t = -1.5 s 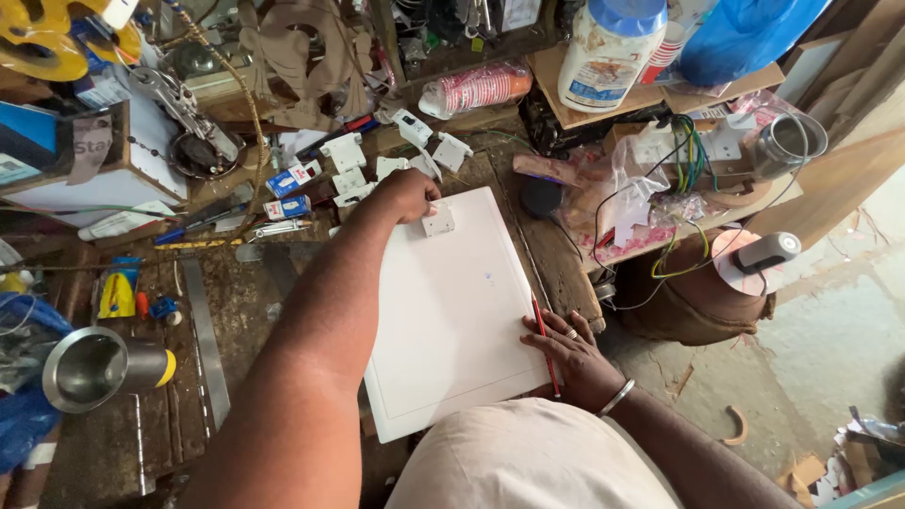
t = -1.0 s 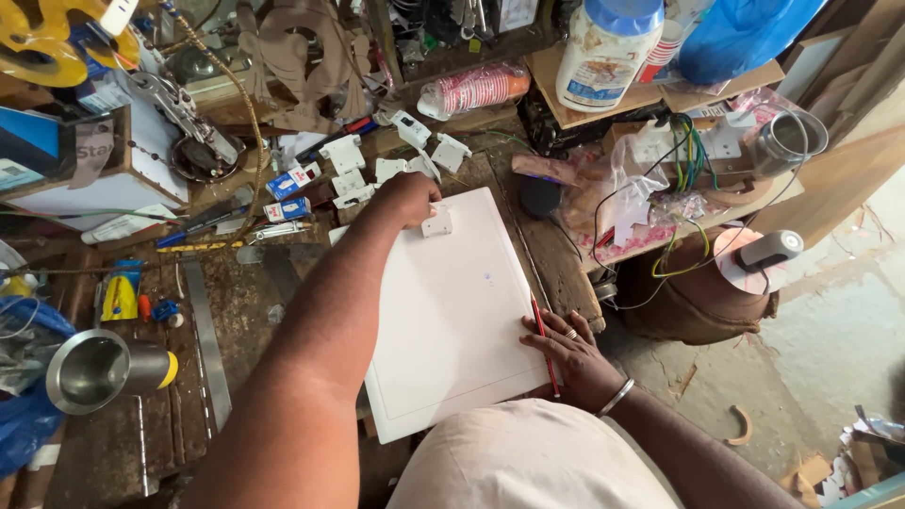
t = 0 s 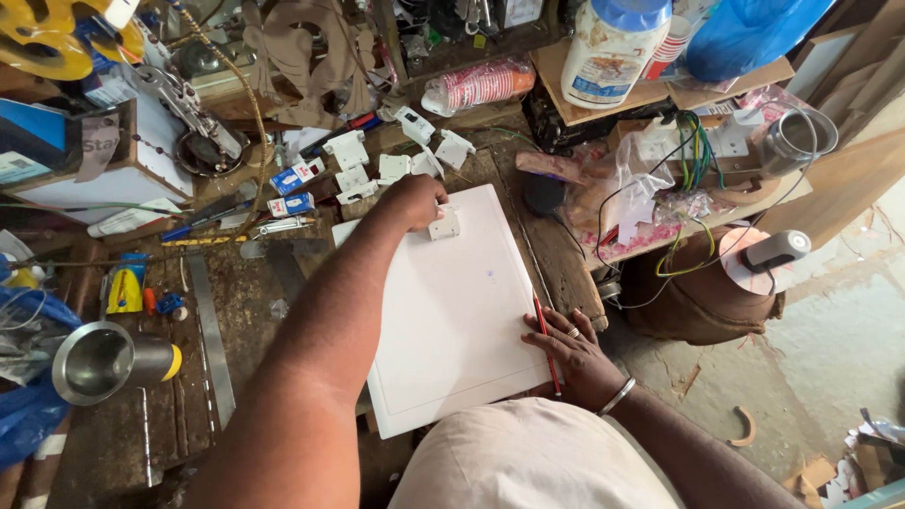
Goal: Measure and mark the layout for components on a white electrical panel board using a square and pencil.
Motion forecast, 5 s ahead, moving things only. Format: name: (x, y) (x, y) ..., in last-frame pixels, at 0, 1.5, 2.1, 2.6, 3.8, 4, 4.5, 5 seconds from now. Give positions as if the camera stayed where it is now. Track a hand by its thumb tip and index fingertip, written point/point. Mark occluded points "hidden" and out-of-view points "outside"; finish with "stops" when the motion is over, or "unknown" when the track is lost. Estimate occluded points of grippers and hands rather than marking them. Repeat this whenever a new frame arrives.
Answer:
white socket module: (444, 222) (442, 220) (440, 219) (441, 219) (277, 259) stops
white socket module: (346, 148) (346, 148) (346, 148) (346, 148) (346, 148) (346, 148) (348, 117) (400, 175)
left hand: (442, 217)/(444, 203) (435, 216)/(442, 201) (438, 216)/(441, 201) (440, 216)/(442, 200) (341, 210)/(315, 186) (345, 169)/(332, 135) (351, 133)/(333, 96) (405, 181)/(390, 161)

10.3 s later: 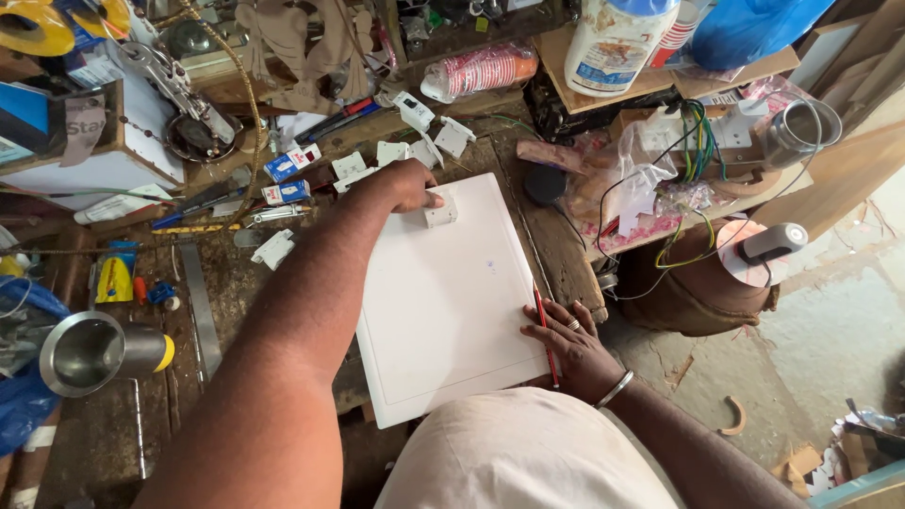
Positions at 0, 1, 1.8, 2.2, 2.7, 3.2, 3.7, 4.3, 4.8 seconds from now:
red pencil: (544, 335) (545, 335) (543, 337) (542, 337) (552, 272) (497, 219) stops
right hand: (530, 388)/(525, 329) (528, 389)/(524, 328) (527, 391)/(522, 331) (526, 391)/(522, 331) (540, 275)/(529, 253) (480, 215)/(479, 206) stops

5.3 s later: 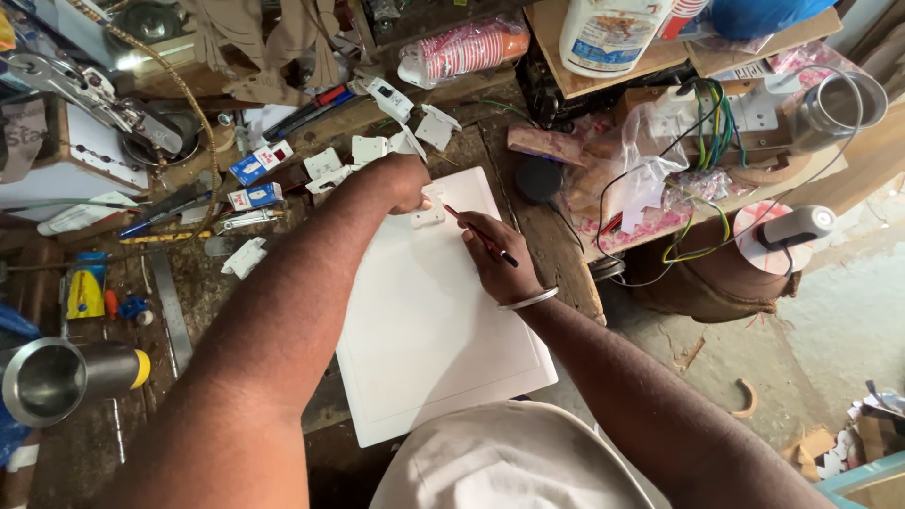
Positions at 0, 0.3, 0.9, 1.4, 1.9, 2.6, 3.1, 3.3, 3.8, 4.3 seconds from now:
red pencil: (479, 235) (481, 235) (488, 229) (485, 231) (492, 223) (489, 211) (466, 241) (410, 299) (388, 270) (375, 282)
right hand: (465, 235)/(462, 216) (467, 235)/(463, 215) (474, 226)/(469, 213) (468, 228)/(465, 214) (480, 214)/(470, 216) (477, 206)/(470, 212) (461, 243)/(453, 242) (403, 298)/(402, 283) (391, 286)/(398, 268) (390, 289)/(400, 287)

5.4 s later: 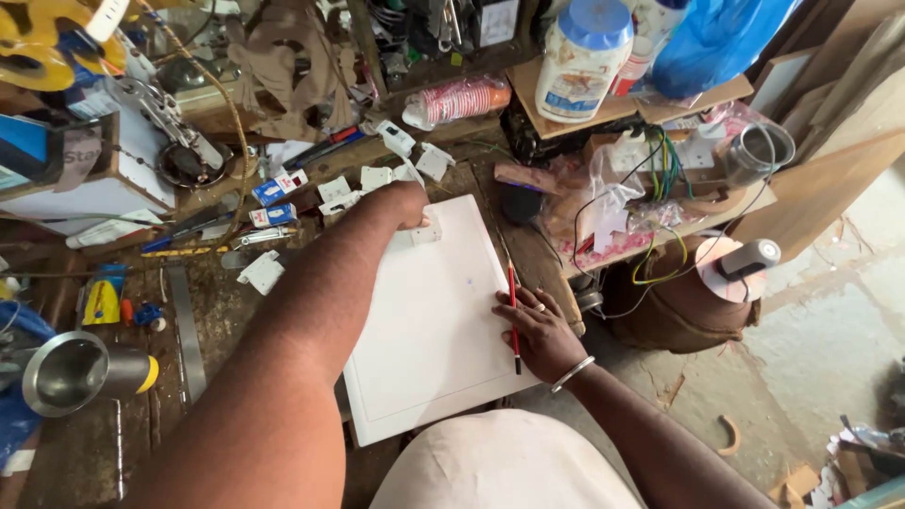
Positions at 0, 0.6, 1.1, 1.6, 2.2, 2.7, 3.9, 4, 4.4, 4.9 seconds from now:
red and white indicator module: (293, 181) (293, 181) (293, 181) (293, 181) hidden hidden hidden hidden (319, 160) (340, 189)
left hand: (425, 226)/(416, 213) (426, 224)/(423, 209) (364, 202)/(363, 176) (253, 250)/(246, 242) (303, 197)/(299, 181) (300, 176)/(296, 172) (297, 186)/(311, 167) (299, 182)/(310, 166) (318, 148)/(310, 151) (358, 196)/(356, 191)

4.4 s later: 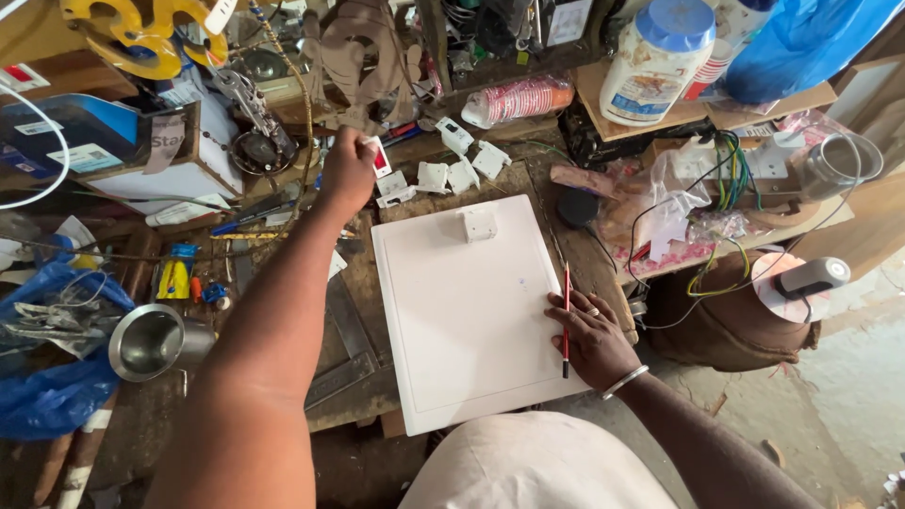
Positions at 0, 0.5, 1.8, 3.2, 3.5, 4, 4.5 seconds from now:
white socket module: (481, 223) (481, 223) (481, 223) (481, 223) (481, 223) (481, 223) (343, 250)
red and white indicator module: (376, 156) (395, 184) (415, 228) (422, 229) (368, 244) (329, 260) hidden
left hand: (376, 144)/(368, 146) (411, 192)/(409, 187) (421, 222)/(418, 221) (428, 237)/(420, 218) (366, 252)/(361, 239) (466, 239)/(457, 192) (358, 263)/(327, 233)

